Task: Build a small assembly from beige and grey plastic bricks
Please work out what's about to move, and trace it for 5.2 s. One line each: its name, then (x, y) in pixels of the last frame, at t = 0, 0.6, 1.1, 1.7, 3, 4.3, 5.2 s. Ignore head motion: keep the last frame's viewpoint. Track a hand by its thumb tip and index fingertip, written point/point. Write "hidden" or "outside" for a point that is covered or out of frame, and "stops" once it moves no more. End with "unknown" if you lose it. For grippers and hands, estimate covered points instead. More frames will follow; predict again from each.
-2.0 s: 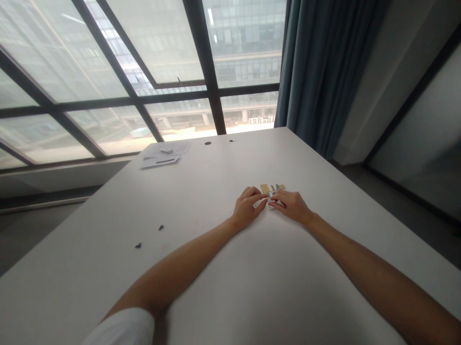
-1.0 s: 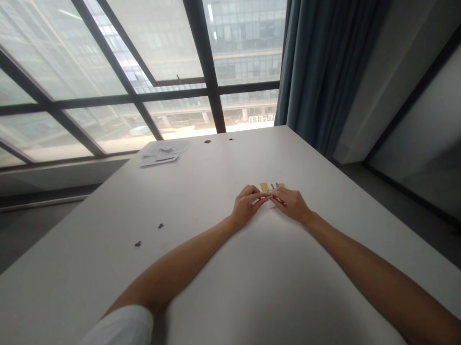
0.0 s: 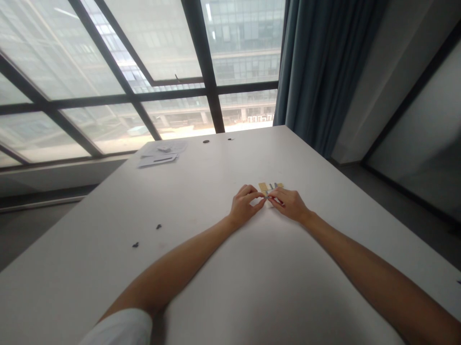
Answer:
small grey plastic brick: (267, 196) (267, 196) (267, 198) (267, 197) (267, 197) (276, 199) (276, 199)
right hand: (271, 199)/(268, 198) (270, 200)/(268, 198) (271, 200)/(267, 199) (271, 200)/(268, 198) (271, 199)/(268, 198) (281, 200)/(279, 201) (279, 200)/(284, 202)

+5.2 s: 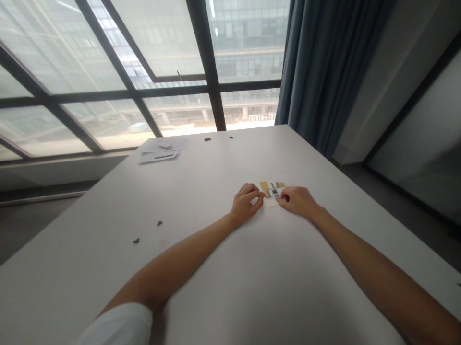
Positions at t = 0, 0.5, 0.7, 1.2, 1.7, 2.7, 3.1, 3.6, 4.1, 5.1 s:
left hand: (263, 196)/(265, 197) (263, 197)/(266, 197) (262, 196)/(265, 197) (263, 196)/(266, 197) (263, 197)/(266, 198) (263, 197)/(266, 198) (262, 195)/(265, 197) (262, 197)/(266, 198) (263, 198)/(266, 199) (252, 183)/(255, 185)
right hand: (280, 199)/(285, 201) (280, 198)/(285, 201) (280, 198)/(286, 201) (281, 198)/(285, 201) (281, 198)/(285, 201) (285, 190)/(288, 198) (296, 181)/(294, 190) (294, 185)/(294, 193) stops

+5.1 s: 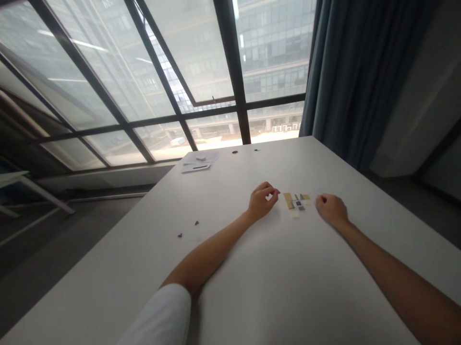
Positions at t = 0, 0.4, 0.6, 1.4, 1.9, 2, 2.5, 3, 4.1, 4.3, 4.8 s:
small dark grey plastic brick: (197, 222) (197, 222) (197, 223) (197, 224) (216, 214) (228, 211) (279, 204) (295, 207) stops
left hand: (277, 192)/(280, 195) (239, 191)/(242, 192) (214, 204)/(215, 202) (195, 226)/(198, 224) (215, 216)/(216, 214) (226, 213)/(227, 211) (278, 207)/(279, 204) (292, 209)/(294, 207) stops
right hand: (319, 198)/(320, 207) (319, 199)/(320, 206) (319, 199)/(320, 206) (320, 200)/(321, 205) (320, 199)/(320, 206) (320, 198)/(320, 205) (321, 195)/(320, 203) (304, 206)/(300, 206) (299, 209)/(297, 210) stops

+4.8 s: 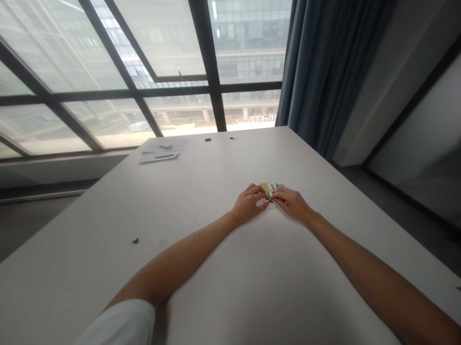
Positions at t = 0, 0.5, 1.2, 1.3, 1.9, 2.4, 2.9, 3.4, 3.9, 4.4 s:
small dark grey plastic brick: (271, 200) (270, 198) (270, 198) (270, 198) (277, 191) (285, 193) stops
left hand: (268, 202)/(270, 201) (267, 200)/(268, 198) (267, 200)/(268, 199) (267, 200)/(268, 199) (267, 199)/(267, 196) (265, 196)/(266, 196) (265, 196)/(267, 196) (264, 198)/(267, 199) stops
right hand: (275, 199)/(270, 201) (273, 200)/(272, 199) (274, 199)/(271, 200) (274, 200)/(271, 200) (281, 192)/(279, 192) (287, 193)/(287, 195) (287, 197)/(286, 198) (287, 196)/(289, 198) stops

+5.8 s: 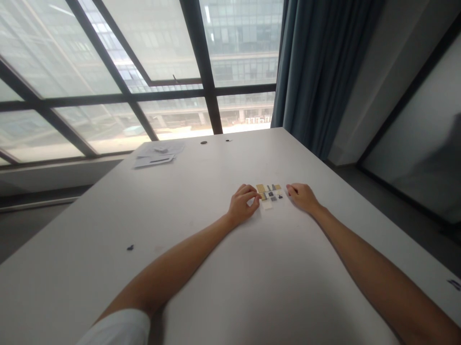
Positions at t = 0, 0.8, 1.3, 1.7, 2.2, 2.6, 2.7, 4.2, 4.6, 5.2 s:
small dark grey plastic brick: (130, 247) (130, 247) (130, 247) (130, 247) (130, 247) (130, 247) (130, 247) (130, 241) (126, 257) (138, 249)
left hand: (258, 197)/(262, 200) (258, 197)/(262, 201) (258, 198)/(261, 201) (258, 197)/(261, 200) (257, 197)/(261, 200) (255, 196)/(256, 202) (254, 196)/(255, 202) (137, 239)/(138, 238) (131, 256)/(122, 257) (139, 250)/(138, 250)

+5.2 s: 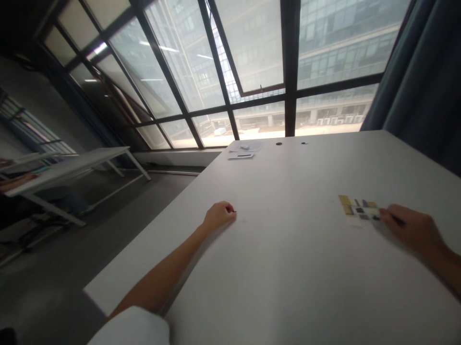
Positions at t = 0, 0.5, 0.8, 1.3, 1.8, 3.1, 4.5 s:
small dark grey plastic brick: (235, 213) (295, 204) (322, 202) (365, 210) stops
left hand: (233, 214)/(232, 214) (287, 208)/(290, 204) (312, 205)/(317, 202) (349, 211)/(354, 209) stops
right hand: (379, 214)/(388, 223) (381, 210)/(392, 224) (377, 208)/(386, 222) (362, 214)/(356, 210) (361, 215)/(356, 214) stops

